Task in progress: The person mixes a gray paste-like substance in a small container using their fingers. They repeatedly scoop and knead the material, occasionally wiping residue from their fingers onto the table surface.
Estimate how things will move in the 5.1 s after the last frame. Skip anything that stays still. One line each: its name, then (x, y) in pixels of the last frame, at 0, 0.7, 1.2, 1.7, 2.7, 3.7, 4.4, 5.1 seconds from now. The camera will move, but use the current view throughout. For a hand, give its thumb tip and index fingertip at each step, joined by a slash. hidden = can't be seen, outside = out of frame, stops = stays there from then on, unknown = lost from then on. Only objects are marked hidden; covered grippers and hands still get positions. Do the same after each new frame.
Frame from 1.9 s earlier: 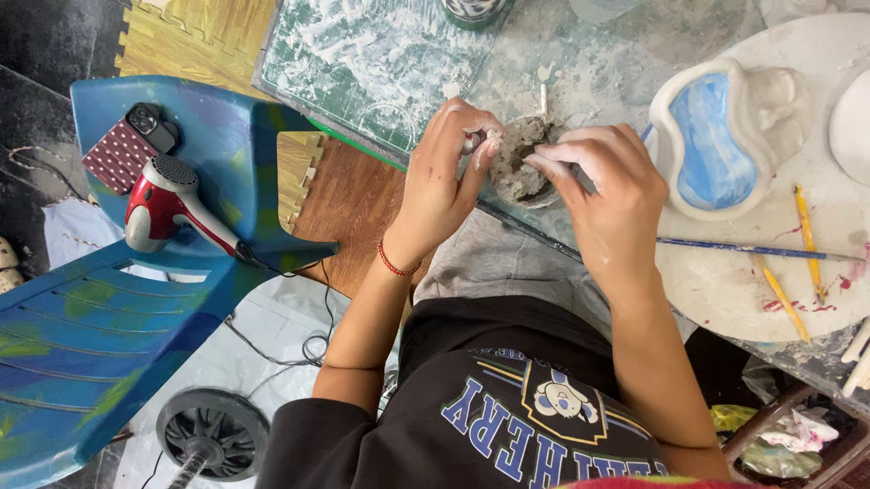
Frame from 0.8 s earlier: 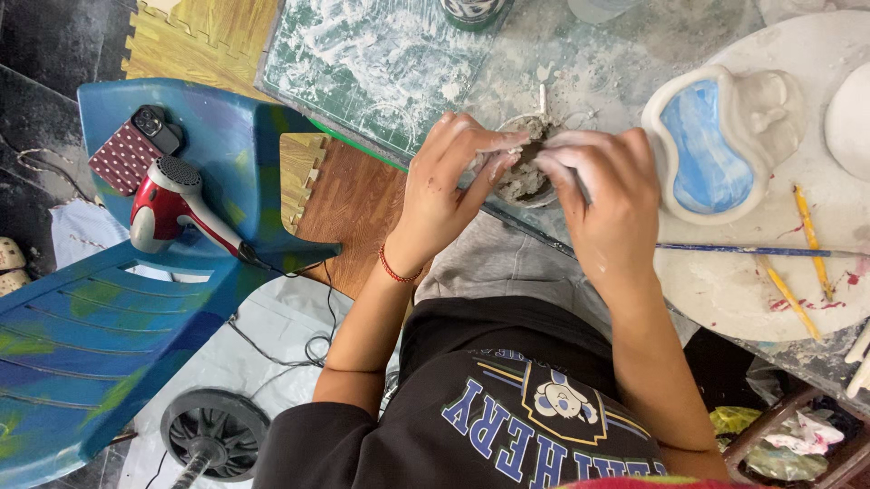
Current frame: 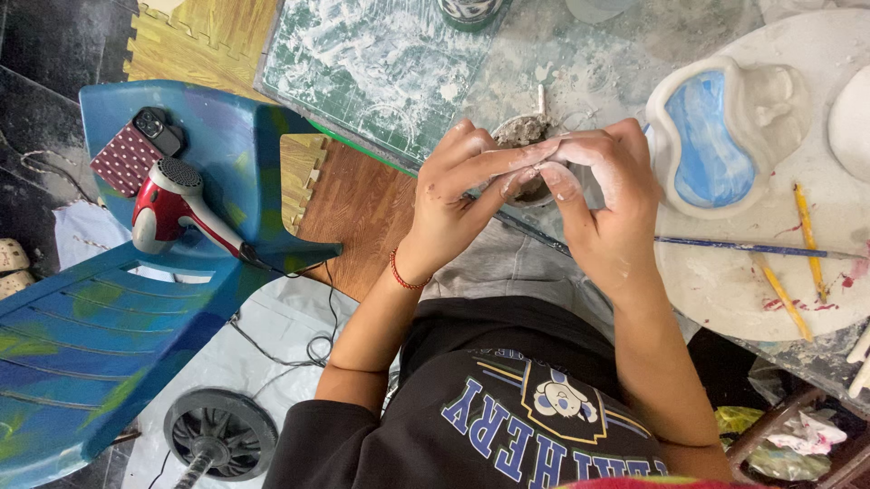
left hand: (531, 178)/(542, 146) (541, 179)/(536, 158) (534, 184)/(531, 170) (549, 172)/(543, 169) (501, 150)/(499, 135) (468, 110)/(480, 104) stops
right hand: (537, 169)/(553, 151) (549, 173)/(553, 175) (538, 175)/(546, 187) (550, 166)/(556, 172) (550, 161)/(563, 166) (529, 175)/(538, 168) (522, 163)/(534, 162) (522, 154)/(555, 172)

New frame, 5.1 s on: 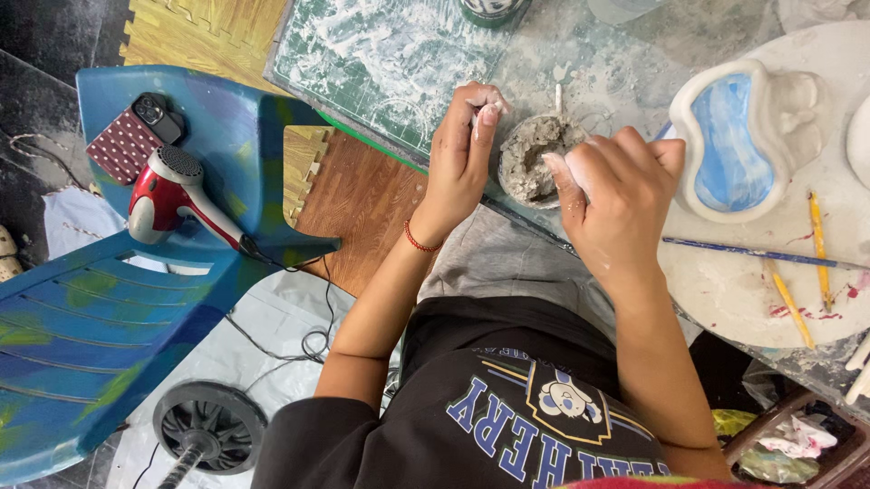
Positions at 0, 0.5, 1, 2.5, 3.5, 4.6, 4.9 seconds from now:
left hand: (489, 110)/(500, 104) (491, 111)/(502, 105) (491, 109)/(501, 105) (494, 110)/(503, 103) (495, 108)/(503, 104) (493, 134)/(488, 133) (536, 164)/(529, 161)
right hand: (542, 156)/(575, 176) (541, 177)/(561, 175) (540, 179)/(540, 163) (541, 185)/(536, 163) (541, 185)/(539, 170) (548, 179)/(574, 173) (545, 179)/(563, 168)

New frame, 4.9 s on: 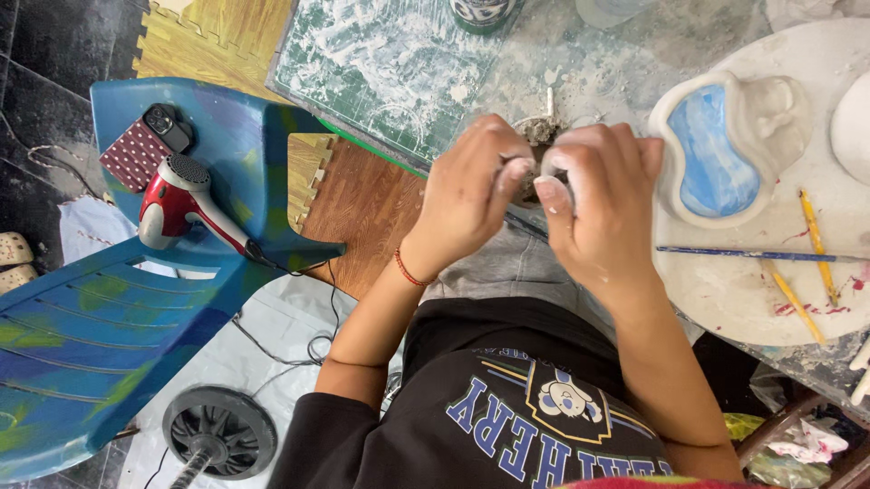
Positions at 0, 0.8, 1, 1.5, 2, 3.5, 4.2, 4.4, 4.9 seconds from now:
small white clay lump: hidden hidden hidden hidden hidden hidden (475, 161) (457, 139) (440, 107)
left hand: (525, 162)/(517, 159) (554, 166)/(547, 156) (547, 170)/(537, 159) (541, 173)/(519, 169) (545, 186)/(524, 177) (546, 180)/(526, 166) (527, 154)/(510, 150) (503, 131)/(493, 126) (471, 91)/(470, 89)
right hand: (532, 176)/(551, 165) (557, 170)/(572, 160) (562, 170)/(574, 163) (557, 171)/(566, 160) (560, 168)/(571, 161) (558, 164)/(569, 160) (553, 167)/(567, 158) (558, 171)/(566, 167) (546, 171)/(563, 183)

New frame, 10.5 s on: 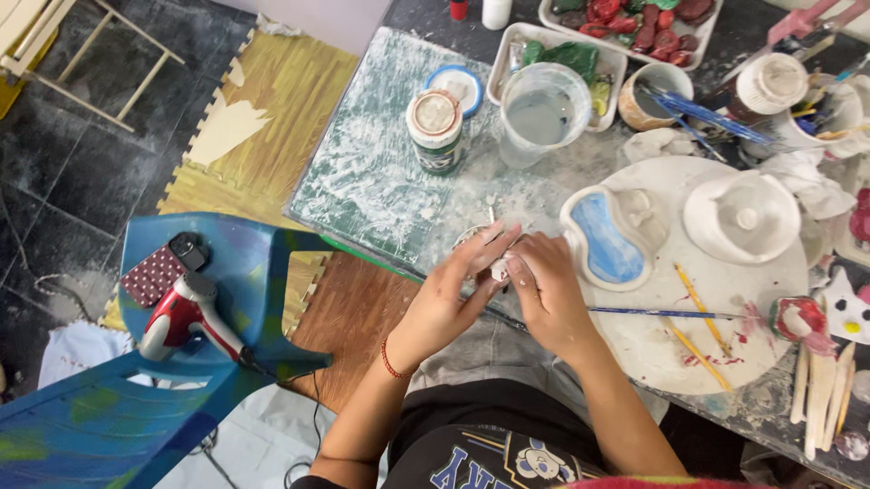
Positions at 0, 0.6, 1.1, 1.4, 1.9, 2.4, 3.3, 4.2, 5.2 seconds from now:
small white clay lump: (500, 270) (543, 275) (617, 299) (633, 305) (658, 313) (630, 297) (453, 252) (416, 214) (418, 212)
left hand: (499, 285)/(496, 231) (531, 288)/(548, 255) (626, 316)/(620, 295) (653, 309)/(638, 301) (675, 321)/(653, 310) (634, 299)/(627, 291) (444, 236)/(451, 249) (400, 201)/(419, 214) (400, 198)/(420, 212)
right hand: (509, 260)/(505, 258) (534, 286)/(551, 266) (632, 303)/(635, 297) (677, 304)/(661, 319) (683, 311)/(651, 321) (656, 283)/(631, 299) (488, 259)/(500, 256) (479, 251)/(497, 242) (474, 251)/(499, 248)

